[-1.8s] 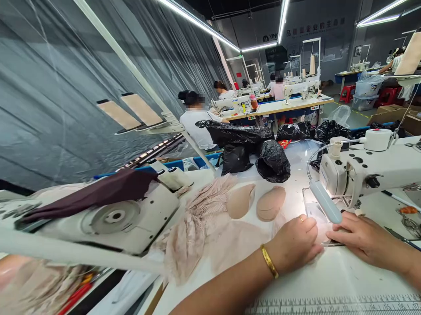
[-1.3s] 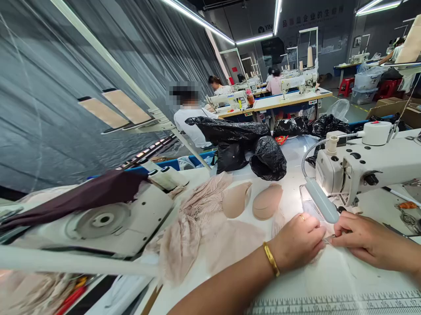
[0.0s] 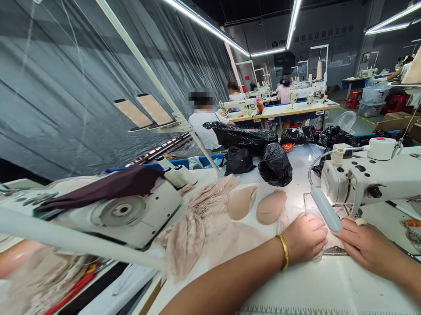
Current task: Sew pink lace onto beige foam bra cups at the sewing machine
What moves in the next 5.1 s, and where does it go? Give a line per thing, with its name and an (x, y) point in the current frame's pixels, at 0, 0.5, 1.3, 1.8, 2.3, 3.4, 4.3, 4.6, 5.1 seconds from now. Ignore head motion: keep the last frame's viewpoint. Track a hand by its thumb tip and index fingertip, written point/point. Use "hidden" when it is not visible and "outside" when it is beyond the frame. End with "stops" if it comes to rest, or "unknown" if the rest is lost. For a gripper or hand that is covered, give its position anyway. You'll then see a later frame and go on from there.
beige foam cup with pink lace: (330, 238) (330, 236) (322, 237) (317, 285) (323, 293) (331, 264) (330, 258) (331, 253) (330, 245)
left hand: (326, 241)/(320, 240) (325, 234)/(323, 231) (311, 236)/(320, 230) (297, 268)/(300, 255) (306, 274)/(314, 259) (323, 273)/(320, 271) (320, 259)/(318, 260) (319, 250)/(313, 251) (313, 241)/(309, 247)
right hand: (342, 238)/(334, 242) (342, 232)/(336, 236) (331, 234)/(326, 233) (338, 305)/(338, 259) (345, 293)/(338, 248) (344, 236)/(330, 241) (346, 234)/(329, 234) (348, 236)/(331, 235) (344, 261)/(334, 264)

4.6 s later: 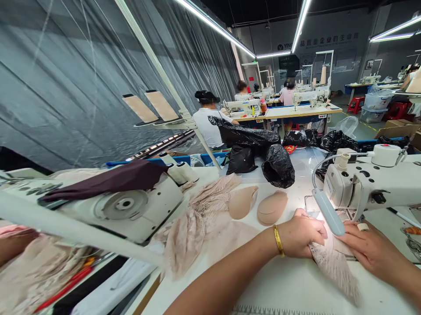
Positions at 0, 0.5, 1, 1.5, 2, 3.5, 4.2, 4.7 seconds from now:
beige foam cup with pink lace: (331, 257) (329, 249) (331, 243) (332, 236) (328, 230) (332, 233) (331, 235) (325, 228)
left hand: (319, 254)/(313, 254) (313, 245)/(310, 250) (319, 234)/(317, 249) (328, 231)/(325, 234) (321, 242)/(322, 238) (320, 233)/(321, 236) (319, 233)/(319, 238) (326, 247)/(323, 247)
right hand: (349, 241)/(331, 239) (344, 266)/(333, 268) (349, 250)/(334, 249) (350, 229)/(344, 231) (354, 232)/(341, 224) (352, 234)/(336, 231) (348, 231)/(346, 234) (351, 245)/(339, 246)

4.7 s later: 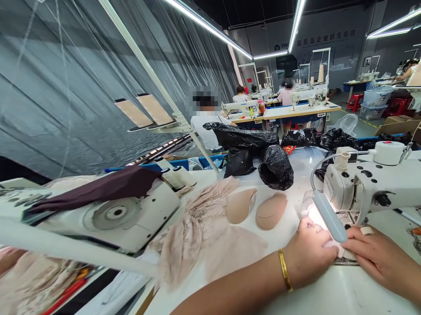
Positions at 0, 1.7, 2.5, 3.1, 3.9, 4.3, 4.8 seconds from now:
beige foam cup with pink lace: (327, 233) (312, 203) stops
pink lace piece: (234, 249) outside (286, 299) (303, 305) (289, 250) (290, 235) (287, 235)
beige foam bra cup: (271, 211) (271, 211) (275, 211) (279, 278) (288, 241) (322, 249) (328, 246)
left hand: (329, 251)/(326, 250) outside (271, 234)/(277, 215) (265, 270)/(261, 270) (265, 250)/(272, 244) (311, 262)/(316, 261) (322, 250)/(317, 255)

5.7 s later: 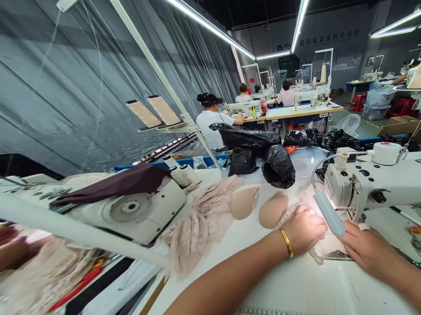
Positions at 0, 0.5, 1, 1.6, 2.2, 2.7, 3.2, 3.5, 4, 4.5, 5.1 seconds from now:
pink lace piece: (289, 219) (290, 215) (291, 211) (292, 254) (291, 258) (292, 251) (298, 252) (324, 267) (347, 288) (355, 283) (351, 279)
beige foam bra cup: (327, 243) (326, 242) (323, 240) (316, 289) (327, 281) (330, 278) (331, 273) (336, 283) (337, 261) (343, 257) (343, 255)
left hand: (325, 237)/(323, 233) (320, 230)/(321, 230) (313, 225)/(319, 224) (308, 273)/(309, 254) (301, 262)/(303, 258) (312, 252)/(318, 243) (324, 254)/(327, 247) outside/(349, 310) (319, 271)/(329, 280) (333, 279)/(342, 277) (327, 271)/(338, 272)
right hand: (345, 239)/(337, 245) (346, 236)/(342, 246) (339, 238)/(336, 242) (330, 297)/(321, 265) (339, 278)/(339, 240) (340, 273)/(340, 240) (339, 277)/(341, 242) (350, 288)/(342, 255) (352, 242)/(338, 250) (350, 237)/(331, 234) (350, 236)/(333, 232)

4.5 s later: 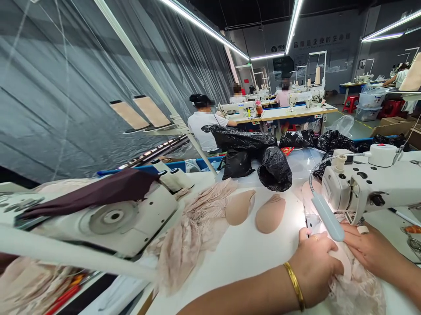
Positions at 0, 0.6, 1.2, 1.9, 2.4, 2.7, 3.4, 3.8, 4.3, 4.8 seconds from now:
pink lace piece: (355, 287) (351, 283) (335, 275) (333, 256) (329, 245) (330, 237) (335, 243) stops
beige foam bra cup: (342, 261) (342, 259) (335, 261) (333, 249) (329, 240) (330, 236) (335, 243) stops
left hand: (333, 283)/(342, 281) (326, 276)/(338, 276) (310, 252)/(314, 256) (310, 242)/(321, 242) (315, 244)/(322, 233) (327, 272)/(318, 241) (314, 245)/(324, 248) (313, 238)/(319, 244) (314, 238)/(315, 242) (316, 240)/(319, 243)
right hand: (349, 239)/(329, 237) (349, 239)/(331, 235) (348, 244)/(345, 257) (354, 233)/(346, 232) (345, 248)/(335, 236) (350, 238)/(338, 241) (345, 241)/(331, 237) (345, 240)/(334, 235) (347, 239)/(339, 237) (349, 232)/(346, 234)

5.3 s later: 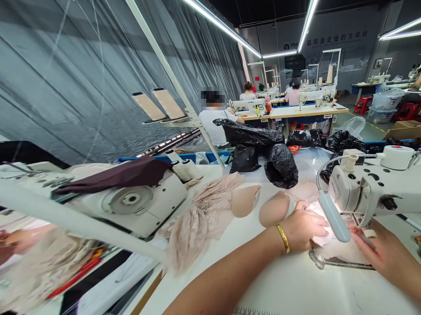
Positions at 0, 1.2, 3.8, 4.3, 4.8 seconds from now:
pink lace piece: (337, 246) (332, 238) hidden hidden hidden
beige foam bra cup: (337, 246) (331, 233) hidden hidden hidden
pink lace piece: hidden hidden hidden (205, 204) outside
left hand: (317, 239)/(325, 240) (323, 241)/(321, 246) outside (209, 183)/(206, 184) outside
right hand: (355, 236)/(351, 233) (349, 247)/(339, 250) unknown

